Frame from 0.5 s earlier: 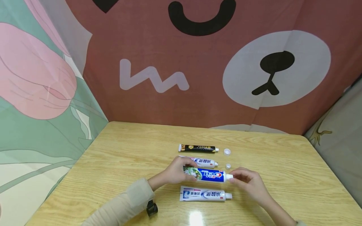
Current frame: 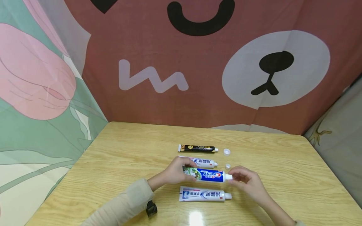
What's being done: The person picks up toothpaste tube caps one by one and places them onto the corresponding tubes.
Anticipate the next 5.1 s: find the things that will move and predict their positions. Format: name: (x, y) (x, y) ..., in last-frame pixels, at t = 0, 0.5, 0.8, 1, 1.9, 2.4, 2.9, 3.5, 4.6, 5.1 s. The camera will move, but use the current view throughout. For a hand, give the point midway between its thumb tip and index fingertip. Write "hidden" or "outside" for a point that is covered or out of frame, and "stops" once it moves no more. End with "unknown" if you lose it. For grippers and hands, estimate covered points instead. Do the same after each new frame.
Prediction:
left hand: (199, 176) (200, 176) (199, 174) (198, 174) (188, 168) (186, 169) (186, 169) (186, 161) (194, 159) (194, 162)
right hand: (230, 178) (229, 177) (227, 178) (226, 177) (230, 175) (228, 179) (228, 180) (233, 167) (230, 167) (229, 167)

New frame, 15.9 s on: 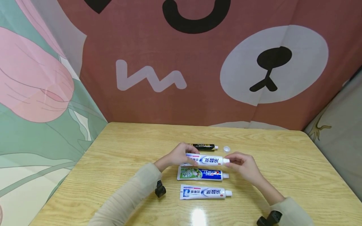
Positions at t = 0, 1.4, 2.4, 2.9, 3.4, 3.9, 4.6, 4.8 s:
left hand: (200, 161) (200, 158) (190, 151) (189, 150) (186, 144) (194, 142) (196, 146) (196, 147)
right hand: (226, 162) (227, 160) (221, 161) (222, 161) (232, 151) (230, 149) stops

